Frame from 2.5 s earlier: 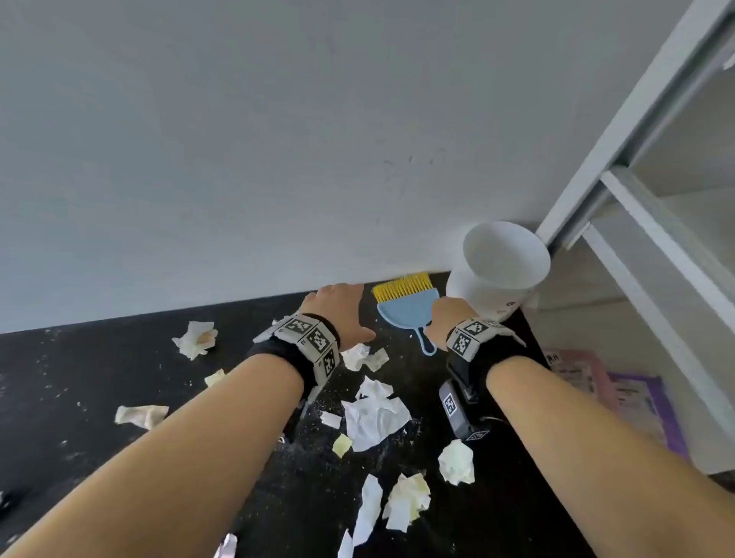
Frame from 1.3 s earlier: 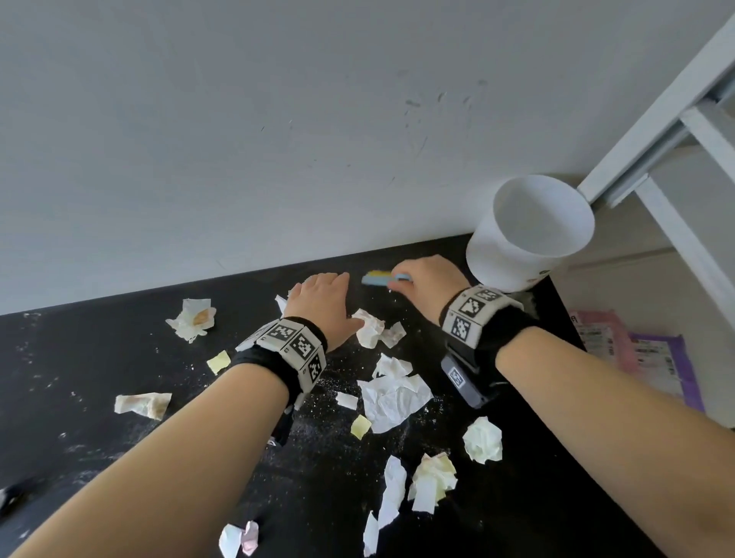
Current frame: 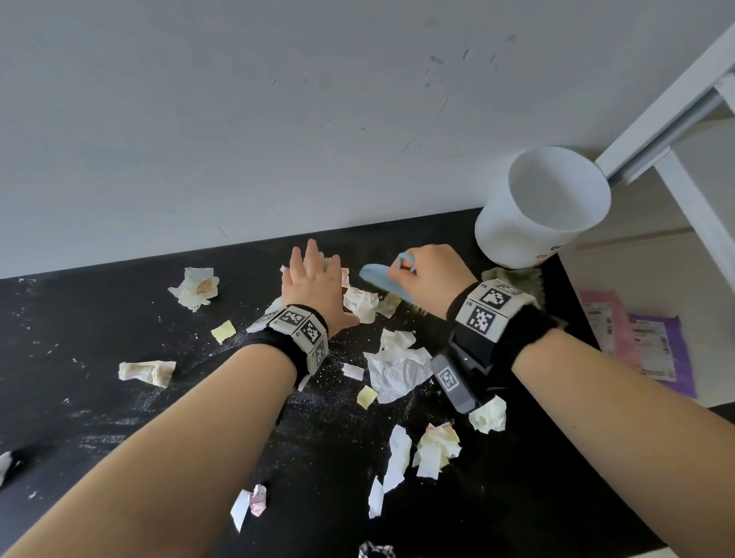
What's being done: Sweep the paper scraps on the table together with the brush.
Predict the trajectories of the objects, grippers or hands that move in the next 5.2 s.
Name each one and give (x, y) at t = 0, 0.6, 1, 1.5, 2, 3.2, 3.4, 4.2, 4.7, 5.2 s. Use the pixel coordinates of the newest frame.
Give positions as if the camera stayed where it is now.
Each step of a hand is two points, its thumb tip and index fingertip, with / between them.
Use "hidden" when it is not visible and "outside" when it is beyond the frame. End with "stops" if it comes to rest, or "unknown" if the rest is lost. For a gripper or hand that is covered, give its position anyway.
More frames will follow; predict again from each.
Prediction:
blue brush with yellow bristles: (386, 280) (354, 272) (364, 274) (398, 295) (417, 330) (522, 388) (485, 396) (487, 414) (490, 455) (482, 463)
large crumpled white tissue: (397, 372) (397, 372) (397, 372) (397, 372) (397, 372) (387, 382) (389, 388) (347, 401) stops
small crumpled white tissue: (362, 304) (355, 310) (346, 342) stops
left hand: (359, 317)/(334, 253) (340, 309)/(315, 250) (349, 318)/(329, 262) (366, 342)/(346, 270) (390, 363)/(374, 293) (408, 423)/(404, 347) (407, 435)/(406, 359) (405, 430)/(413, 386) (451, 480)/(445, 390) (434, 474)/(434, 393)
right hand: (391, 261)/(403, 277) (355, 255)/(366, 261) (363, 266)/(375, 270) (405, 281)/(415, 296) (425, 311)/(440, 332) (530, 355)/(545, 397) (498, 392)/(499, 421) (505, 411)/(506, 407) (517, 435)/(519, 441) (500, 452)/(499, 451)

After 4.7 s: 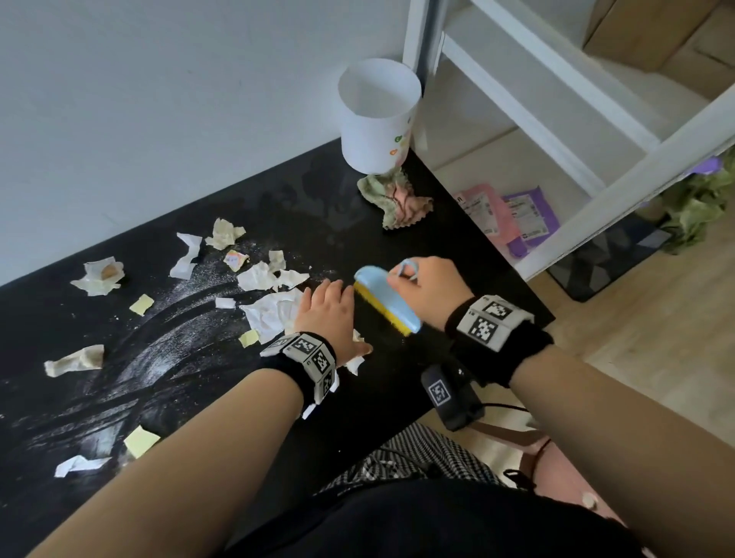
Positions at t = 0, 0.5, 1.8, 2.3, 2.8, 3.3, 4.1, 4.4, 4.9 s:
blue brush with yellow bristles: (386, 299) (382, 306) (405, 291) (327, 237) (295, 242) (287, 233) (208, 185) (199, 246) (180, 242)
small crumpled white tissue: (257, 276) (257, 276) (257, 276) (257, 276) (257, 276) (247, 297) (234, 303) stops
crumpled beige tissue: (225, 234) (225, 234) (225, 234) (225, 234) (225, 234) (225, 234) (225, 234) (215, 276) (222, 288)
left hand: (374, 340)/(349, 277) (361, 343)/(341, 283) (343, 370)/(311, 308) (304, 349)/(261, 292) (270, 338)/(248, 298) (257, 326)/(243, 277) (225, 298)/(189, 260) (210, 283)/(172, 244) (209, 301)/(168, 263)
right hand: (394, 270)/(403, 280) (385, 286)/(392, 292) (396, 268)/(396, 263) (330, 239)/(329, 230) (294, 223)/(298, 223) (281, 211)/(284, 209) (212, 178)/(214, 177) (194, 231)/(195, 234) (175, 231)/(180, 232)

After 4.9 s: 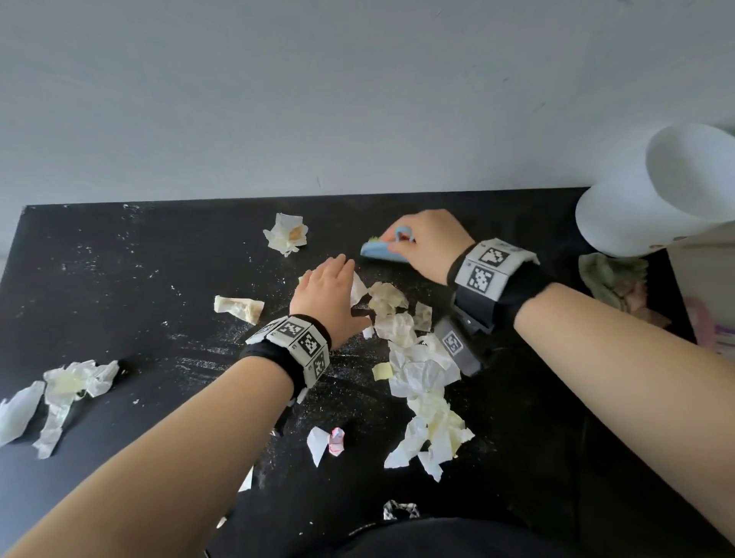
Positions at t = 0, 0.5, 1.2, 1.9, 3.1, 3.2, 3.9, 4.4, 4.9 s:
blue brush with yellow bristles: (384, 250) (384, 235) (387, 231) (360, 199) (372, 306) (389, 297) (421, 273) (372, 244) (364, 274)
crumpled beige tissue: (387, 298) (387, 298) (387, 298) (387, 298) (374, 326) (358, 337) stops
twisted white paper strip: (357, 289) (357, 289) (357, 289) (357, 289) (353, 372) (323, 398) stops
tissue with orange stain: (286, 234) (286, 234) (286, 234) hidden hidden hidden hidden (329, 311) (306, 331)
small yellow paper square: (311, 282) (311, 282) (311, 282) (311, 282) hidden hidden hidden hidden (325, 340)
left hand: (373, 313)/(350, 252) (361, 324)/(346, 255) (357, 320)/(339, 245) (326, 256)/(304, 215) (360, 335)/(337, 275) (361, 339)/(336, 275) (367, 353)/(345, 282) (345, 342)/(322, 273) (321, 359)/(286, 304)
right hand: (388, 239)/(385, 236) (388, 232)/(387, 228) (391, 213)/(387, 210) (368, 199)/(366, 197) (381, 293)/(377, 292) (394, 273)/(390, 275) (432, 262)/(430, 260) (382, 245)/(382, 235) (374, 265)/(377, 266)

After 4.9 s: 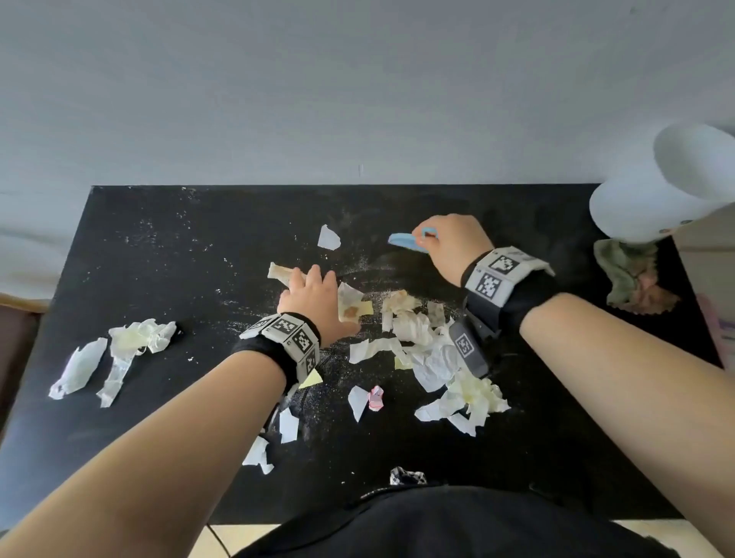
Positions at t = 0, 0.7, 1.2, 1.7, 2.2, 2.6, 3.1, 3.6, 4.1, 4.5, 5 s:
blue brush with yellow bristles: (408, 242) (429, 316) (472, 342) (551, 404) (552, 425) (475, 379) (228, 401) outside (83, 311) (144, 265) (135, 238)
large crumpled white tissue: (436, 362) (437, 367) (441, 370) (442, 366) (423, 357) (415, 359) stops
crumpled yellowish tissue: (480, 397) (480, 397) (487, 410) (505, 476) (505, 476) (505, 476) hidden hidden hidden hidden hidden
long white paper strip: (438, 407) (438, 407) (436, 408) (429, 419) (420, 431) (412, 441) hidden hidden hidden hidden hidden
long ragged yellow-stained tissue: (136, 342) (136, 342) (136, 342) (136, 342) (136, 342) (136, 342) (136, 342) (149, 329) (164, 315) (176, 303) (164, 300)
left hand: (362, 323)/(329, 276) (416, 364)/(402, 288) (435, 395)/(423, 322) (469, 432)/(456, 352) (457, 436)/(440, 360) (397, 411)/(394, 377) (188, 422)/(208, 406) (15, 412)/(28, 390) (99, 418)/(79, 337) (99, 381)/(74, 299) (85, 330)/(68, 257)
right hand: (419, 231)/(418, 236) (449, 307)/(443, 306) (485, 335)/(487, 340) (553, 379)/(558, 395) (550, 399)/(553, 407) (486, 349)/(483, 345) (215, 362)/(236, 358) (4, 357)/(17, 361) (85, 274)/(99, 279) (146, 228)/(154, 234) (139, 198)/(151, 209)

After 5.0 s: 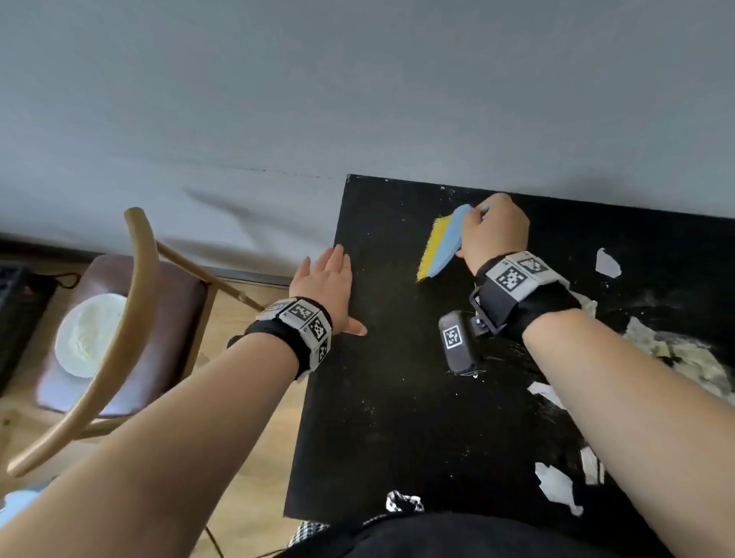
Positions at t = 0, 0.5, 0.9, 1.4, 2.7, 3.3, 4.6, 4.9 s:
blue brush with yellow bristles: (446, 243) (464, 216) (395, 192) (435, 196) (532, 231) (568, 253) (493, 325) (448, 351)
long ragged yellow-stained tissue: (517, 329) (549, 343) stops
left hand: (368, 328)/(346, 249) (372, 295)/(359, 213) (374, 292)/(362, 211) (377, 294)/(378, 209) (428, 310)/(435, 229) (432, 311)/(440, 229) (395, 370)/(405, 285) (392, 381)/(405, 290)
right hand: (471, 204)/(469, 215) (502, 179)/(495, 191) (431, 162)/(429, 167) (482, 172)/(476, 178) (594, 209)/(588, 214) (637, 231)/(620, 239) (536, 300)/(537, 301) (488, 315)/(487, 317)

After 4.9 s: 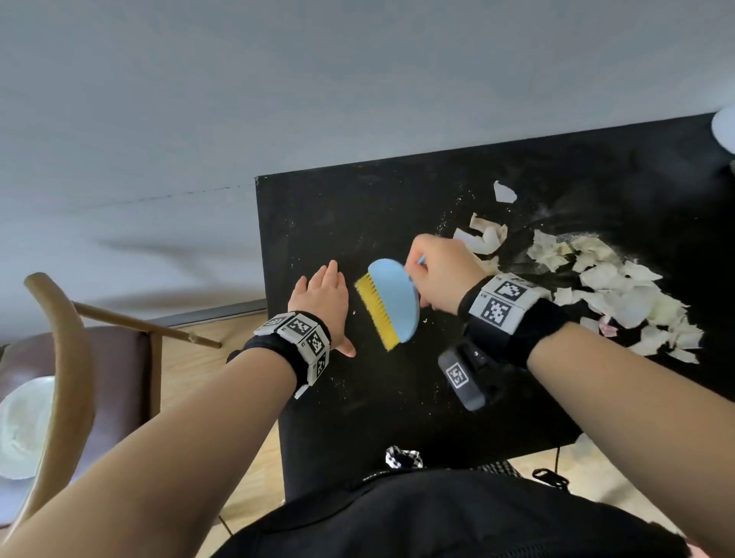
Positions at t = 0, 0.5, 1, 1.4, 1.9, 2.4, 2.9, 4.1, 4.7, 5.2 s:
blue brush with yellow bristles: (389, 301) (386, 328) (362, 341) (353, 397) (415, 425) (448, 430) (424, 364) (519, 148) (494, 195) (469, 206)
oblong white tissue: (473, 240) (473, 240) (473, 240) (473, 240) (473, 240) (473, 240) (473, 240) (473, 240) (515, 225) (516, 233)
left hand: (354, 351)/(340, 266) (342, 377)/(335, 286) (314, 418)/(295, 317) (329, 446)/(298, 344) (370, 469)/(332, 371) (401, 466)/(366, 368) (391, 427)/(366, 333) (447, 299)/(420, 222) (447, 302)/(418, 226) (430, 303)/(398, 225)
right hand: (412, 258)/(413, 261) (413, 287)/(413, 291) (383, 299)/(386, 306) (370, 348)/(373, 355) (429, 372)/(431, 385) (467, 379)/(468, 390) (453, 325)/(452, 330) (554, 145)/(540, 141) (511, 181)/(499, 184) (480, 198)/(472, 200)

